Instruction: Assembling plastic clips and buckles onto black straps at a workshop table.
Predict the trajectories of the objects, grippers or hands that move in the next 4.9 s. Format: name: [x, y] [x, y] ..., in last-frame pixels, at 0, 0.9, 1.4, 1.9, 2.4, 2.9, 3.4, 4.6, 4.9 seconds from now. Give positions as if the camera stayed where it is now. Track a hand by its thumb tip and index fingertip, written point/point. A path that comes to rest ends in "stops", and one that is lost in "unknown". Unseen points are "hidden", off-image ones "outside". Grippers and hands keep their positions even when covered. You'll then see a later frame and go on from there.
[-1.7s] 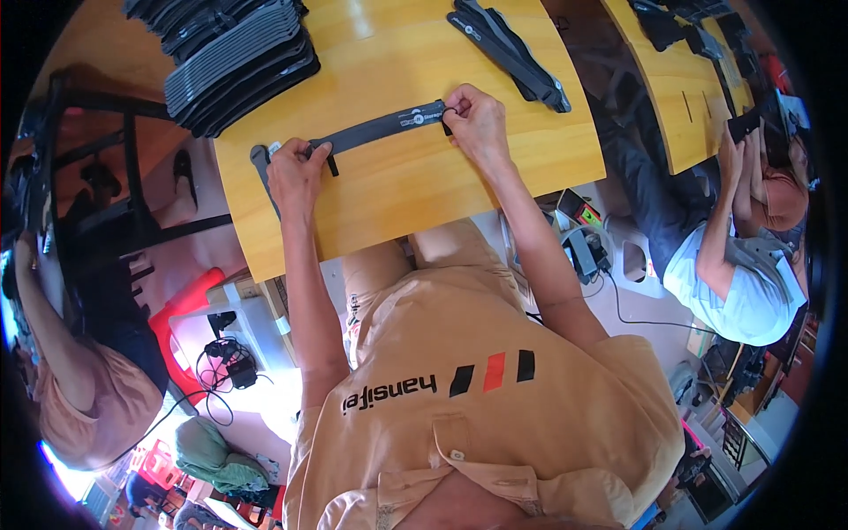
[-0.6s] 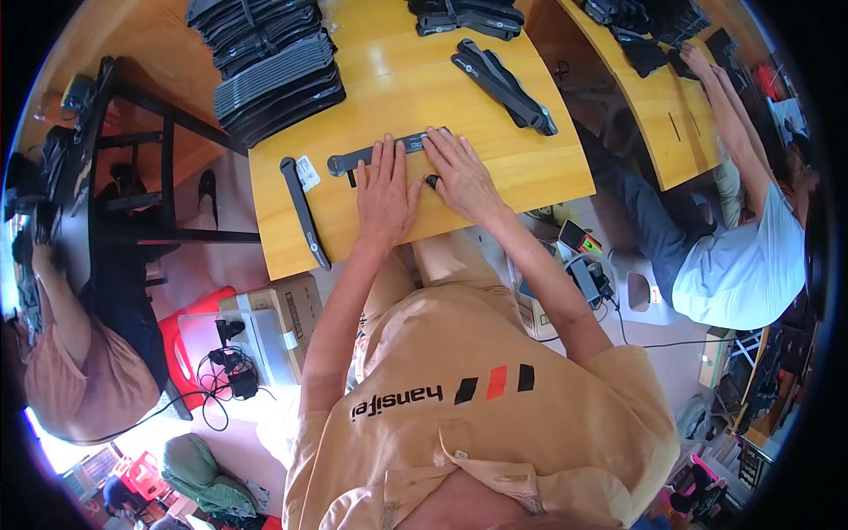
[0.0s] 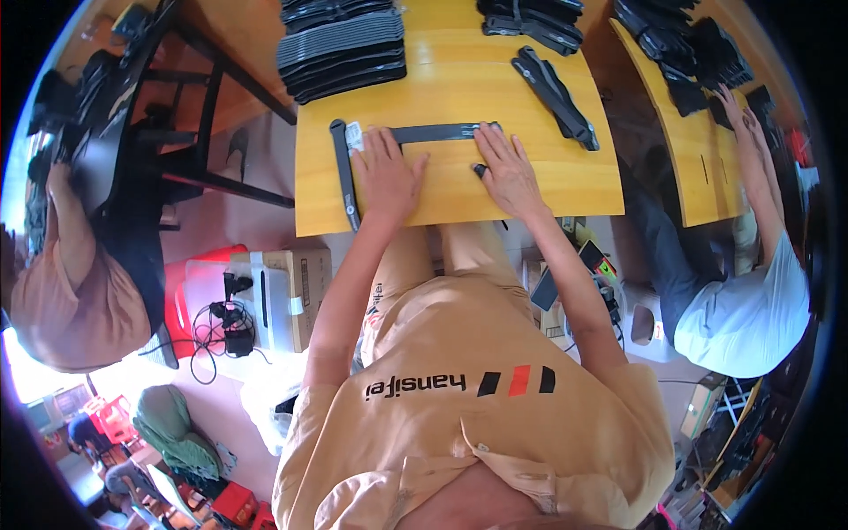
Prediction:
thin stack of dark gray straps: [346, 175] [342, 174] [360, 150] [367, 153] [363, 151] [355, 155] [361, 153] [386, 172] [384, 173]
left hand: [421, 156]/[387, 129] [377, 185]/[372, 186] [410, 178]/[421, 177] [429, 184]/[429, 183] [438, 187]/[431, 185] [440, 189]/[431, 186] [445, 195]/[438, 188] [433, 203]/[441, 201] [436, 204]/[442, 203]
right hand: [483, 165]/[484, 131] [418, 232]/[406, 203] [456, 211]/[441, 193] [463, 214]/[455, 200] [457, 217]/[455, 202] [457, 215]/[454, 199] [459, 210]/[458, 197] [480, 216]/[469, 202] [472, 220]/[464, 207]

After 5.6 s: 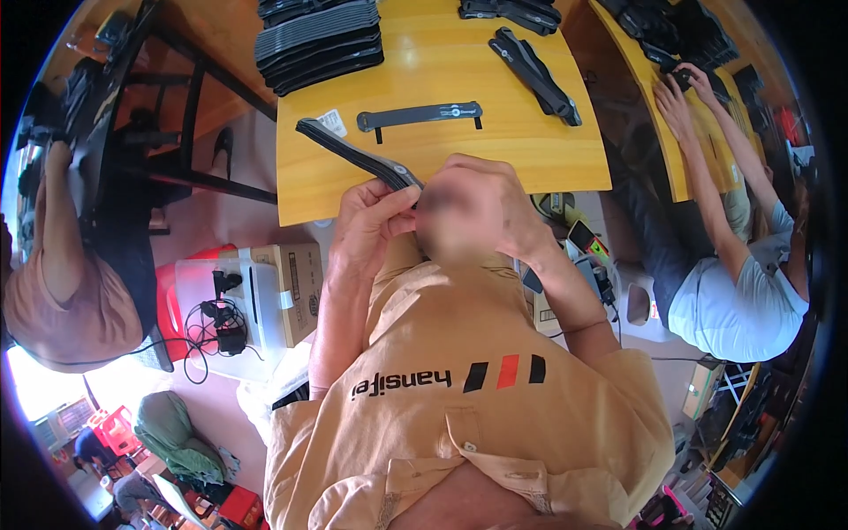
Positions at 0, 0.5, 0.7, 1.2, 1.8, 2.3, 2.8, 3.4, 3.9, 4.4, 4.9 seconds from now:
thin stack of dark gray straps: [358, 156] [347, 189] [325, 192] [328, 194] [325, 192] [328, 186] [324, 189] [322, 196] [330, 197] [347, 184] [382, 193]
left hand: [409, 188]/[416, 188] [383, 202]/[388, 221] [360, 214]/[368, 233] [351, 225]/[364, 239] [348, 232]/[358, 240] [348, 228]/[360, 238] [349, 227]/[360, 234] [347, 237]/[361, 245] [340, 226]/[360, 248] [356, 228]/[366, 252] [313, 241]/[320, 280]
right hand: [450, 196]/[436, 187] [407, 205]/[400, 195] [378, 216]/[374, 209] [374, 221]/[368, 218] [367, 230]/[359, 220] [361, 245]/[360, 228] [374, 227]/[366, 214] [363, 235]/[362, 230] [361, 229]/[364, 239] [383, 237]/[380, 231] [469, 141]/[458, 164]

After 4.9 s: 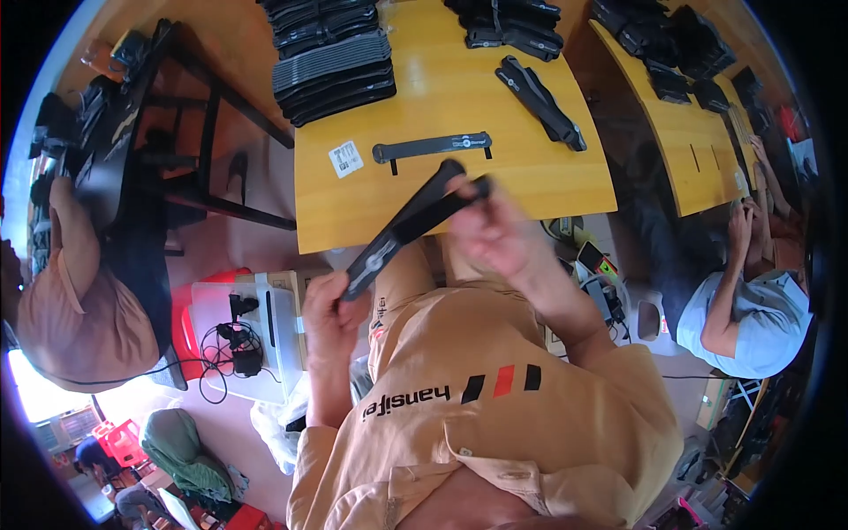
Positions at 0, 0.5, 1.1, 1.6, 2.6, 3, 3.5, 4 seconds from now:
thin stack of dark gray straps: [400, 225] [289, 242] [333, 185] stops
dark gray strap with white logo: [431, 217] [638, 178] [590, 151] [474, 219] [437, 165] [438, 180] [434, 159] [435, 160]
left hand: [336, 270]/[342, 307] [254, 285]/[263, 314] [339, 249]/[360, 263] [466, 232]/[461, 222] [396, 182]/[397, 175] [385, 188]/[388, 188] [377, 166]/[375, 165] [377, 166]/[374, 168]
right hand: [482, 176]/[472, 198] [690, 142]/[684, 159] [642, 171]/[632, 149] [519, 211]/[496, 196] [485, 159]/[470, 132] [506, 176]/[496, 172] [497, 155]/[490, 150] [498, 159]/[491, 153]

